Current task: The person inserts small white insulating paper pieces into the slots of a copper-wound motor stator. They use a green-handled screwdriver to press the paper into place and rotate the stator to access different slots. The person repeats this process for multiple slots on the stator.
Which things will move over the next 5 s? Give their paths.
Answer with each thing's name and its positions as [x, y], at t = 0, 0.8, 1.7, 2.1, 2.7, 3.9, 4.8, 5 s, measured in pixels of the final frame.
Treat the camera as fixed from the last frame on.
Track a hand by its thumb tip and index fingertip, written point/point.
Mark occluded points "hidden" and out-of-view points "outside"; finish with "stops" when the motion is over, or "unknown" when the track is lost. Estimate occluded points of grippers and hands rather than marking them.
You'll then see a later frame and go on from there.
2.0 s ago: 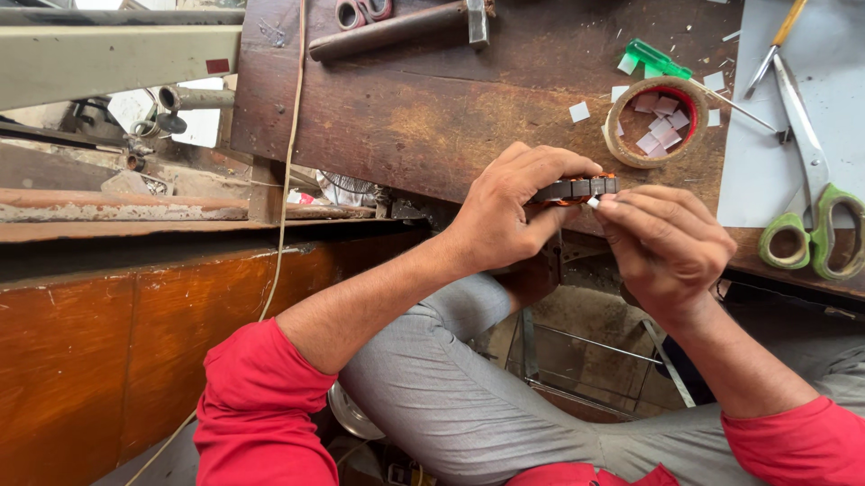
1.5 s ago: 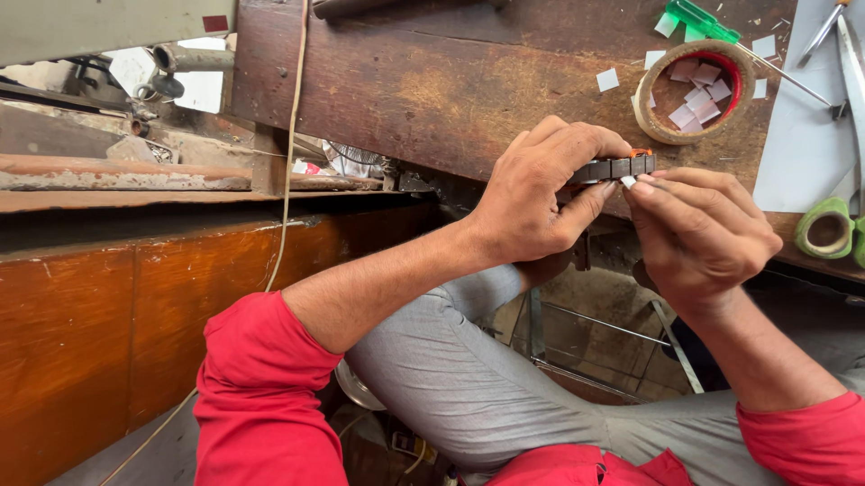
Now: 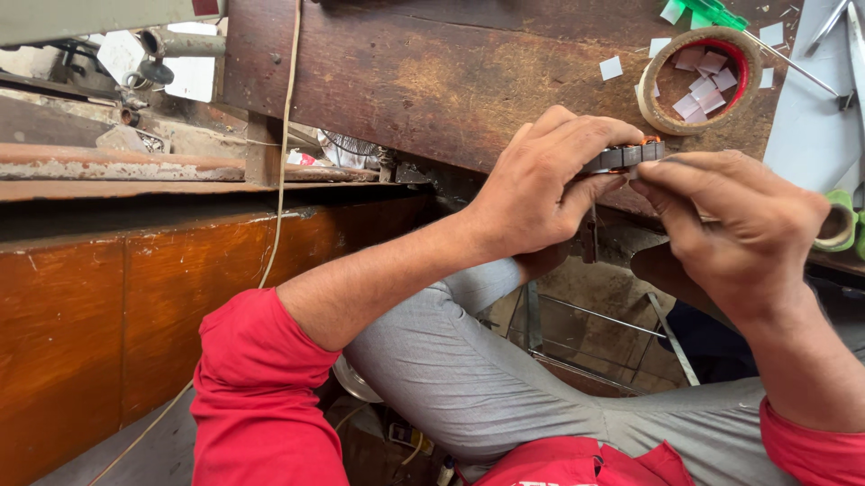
copper-wound motor stator: [618, 158] [591, 187] [590, 177] [605, 183] [617, 189] [615, 191] [616, 188] [625, 173]
green-handled screwdriver: [746, 30] [746, 30] [746, 30] [746, 30] [808, 11] [707, 288] [773, 198] [766, 247]
small white insulating paper piece: [632, 171] hidden [612, 193] [618, 185] hidden hidden hidden hidden
left hand: [611, 180]/[637, 138] [596, 231]/[597, 179] [593, 224]/[621, 197] [607, 218]/[622, 175] [608, 230]/[634, 143] [613, 240]/[632, 150] [627, 231]/[638, 142] [619, 215]/[641, 149]
right hand: [653, 179]/[650, 159] [602, 224]/[628, 176] [604, 213]/[625, 174] [613, 214]/[628, 170] [811, 48]/[826, 55] [652, 230]/[660, 231] [666, 194]/[687, 184] [661, 213]/[691, 205]

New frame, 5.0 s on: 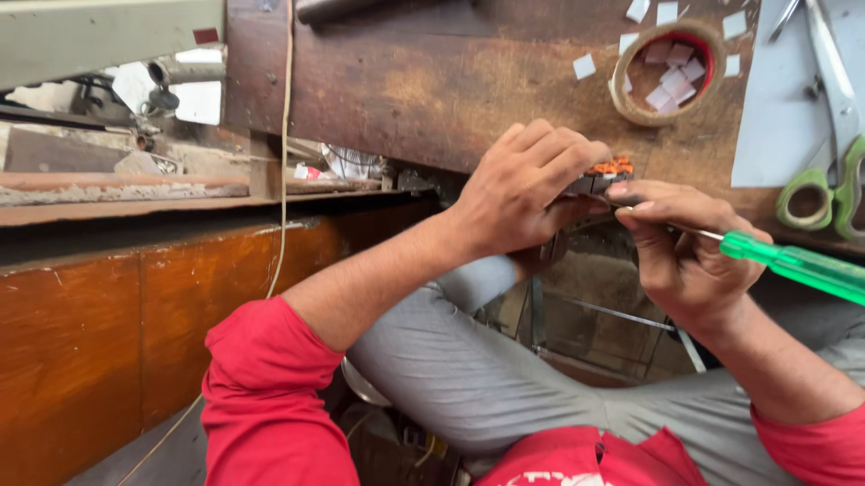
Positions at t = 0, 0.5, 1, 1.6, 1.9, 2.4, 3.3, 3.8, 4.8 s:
copper-wound motor stator: [592, 178] [589, 188] [589, 188] [581, 177] [584, 181] [578, 169] [576, 168] [579, 162] [548, 177]
green-handled screwdriver: [723, 240] [690, 254] [682, 286] [713, 234] [686, 270] [758, 202] [709, 225] [824, 52] [802, 52]
left hand: [591, 217]/[602, 156] [572, 205]/[603, 164] [579, 202]/[601, 163] [580, 199]/[599, 153] [583, 197]/[603, 159] [574, 197]/[602, 144] [569, 186]/[604, 147] [586, 178]/[599, 134] [632, 197]/[639, 133]
right hand: [626, 214]/[650, 205] [620, 210]/[625, 212] [618, 225]/[618, 224] [618, 202]/[630, 199] [623, 212]/[620, 210] [646, 186]/[668, 184] [620, 191]/[637, 191] [786, 129]/[803, 126] [710, 136]/[714, 142]

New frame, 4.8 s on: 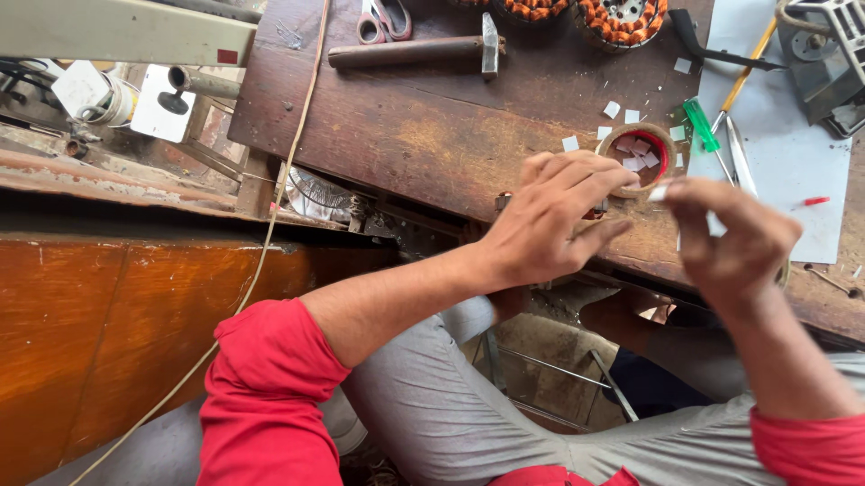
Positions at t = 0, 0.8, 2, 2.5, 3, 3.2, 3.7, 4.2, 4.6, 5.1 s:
copper-wound motor stator: [554, 207] [613, 202] [607, 199] [609, 205] [605, 206] [606, 204] [581, 199] [584, 206] [592, 205] [582, 205]
small white insulating paper piece: [658, 194] [643, 197] [642, 194] [644, 196] [641, 194] [642, 195] [612, 221] [605, 224] [604, 218] [598, 213]
left hand: [622, 226]/[629, 177] [641, 208]/[645, 196] [636, 203]/[639, 196] [640, 205]/[642, 193] [633, 200]/[635, 194] [633, 198]/[636, 192] [568, 215]/[589, 179] [573, 227]/[596, 188] [585, 228]/[600, 189] [576, 223]/[590, 192]
right hand: [674, 187]/[677, 191] [650, 209]/[646, 196] [651, 207]/[639, 190] [645, 208]/[641, 187] [643, 208]/[644, 185] [642, 211]/[645, 182] [614, 232]/[628, 223] [613, 233]/[618, 229] [610, 232]/[616, 220] [604, 225]/[605, 214]

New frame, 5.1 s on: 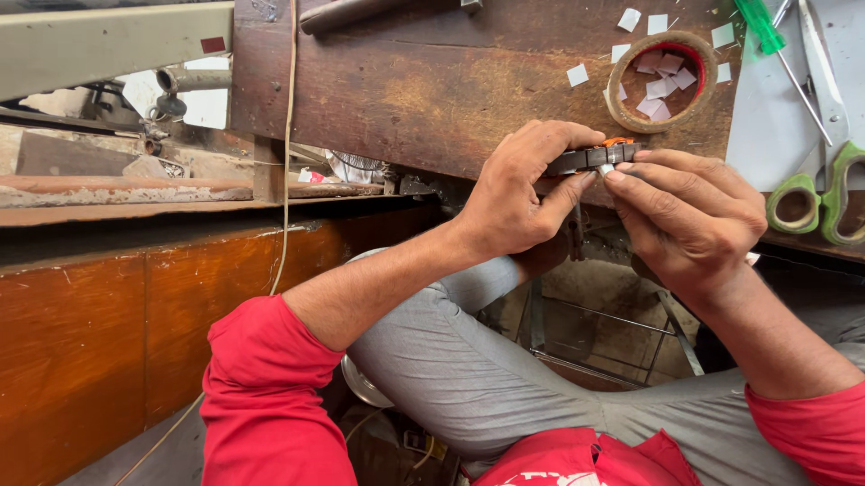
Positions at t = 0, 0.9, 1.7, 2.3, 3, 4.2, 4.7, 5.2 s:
copper-wound motor stator: [589, 158] [602, 164] [606, 171] [590, 173] [590, 173] [590, 182] [603, 164] [620, 169]
left hand: [584, 180]/[597, 142] [598, 190]/[614, 141] [599, 205]/[611, 163] [587, 213]/[593, 162] [596, 216]/[596, 169] [586, 212]/[608, 174] [612, 206]/[623, 173] [618, 194]/[629, 144]
right hand: [617, 181]/[611, 171] [620, 187]/[652, 131] [609, 199]/[632, 150] [597, 207]/[627, 153] [604, 204]/[623, 163] [609, 201]/[622, 146] [626, 198]/[641, 150] [737, 149]/[759, 104]

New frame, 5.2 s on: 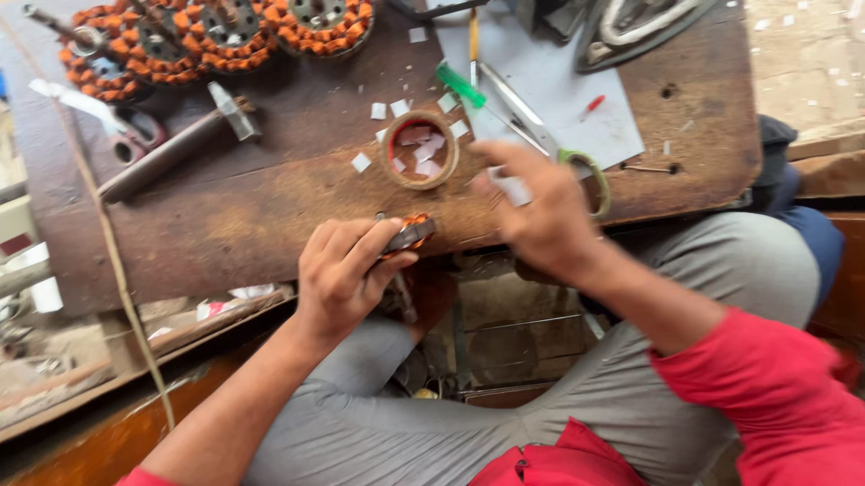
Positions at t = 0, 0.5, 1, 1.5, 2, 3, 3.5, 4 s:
copper-wound motor stator: [403, 236] [414, 243] [410, 263] [405, 268] [406, 267] [400, 242] [410, 243] [399, 237]
green-handled screwdriver: [482, 105] [505, 117] [541, 150] [510, 259] [476, 307] [514, 225] [491, 254] [524, 245]
left hand: [414, 254]/[397, 218] [433, 256]/[408, 218] [441, 282]/[394, 220] [432, 300]/[383, 235] [430, 296]/[385, 231] [412, 254]/[398, 223] [418, 254]/[423, 222] [411, 252]/[403, 215]
right hand: [482, 188]/[480, 152] [516, 135]/[532, 143] [505, 177]/[513, 159] [462, 269]/[484, 242] [446, 292]/[446, 281] [457, 238]/[472, 214] [449, 252]/[456, 236] [460, 243]/[478, 227]

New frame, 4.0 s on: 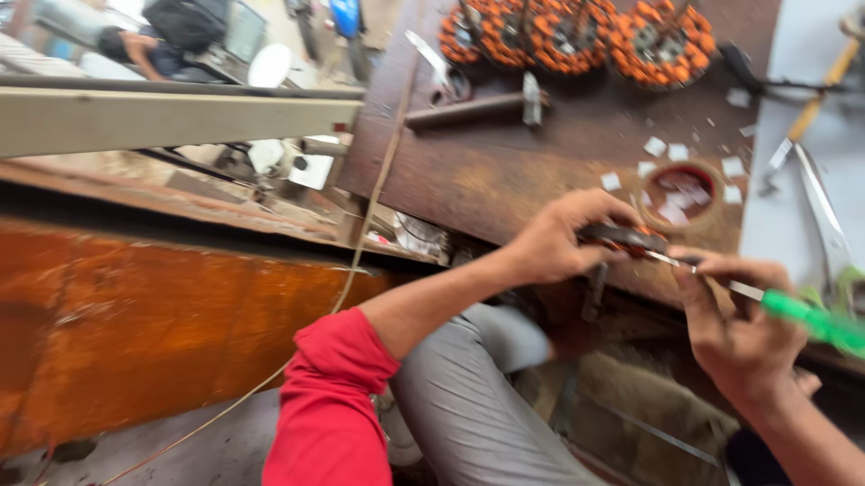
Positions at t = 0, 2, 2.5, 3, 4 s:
copper-wound motor stator: [622, 239] [646, 233] [648, 229] [625, 235] [618, 228]
green-handled screwdriver: [764, 297] hidden hidden [719, 160] [719, 160]
left hand: [623, 257]/[638, 222] [652, 259]/[670, 221] [651, 253]/[666, 216] [636, 260]/[651, 220] [621, 251]/[640, 212]

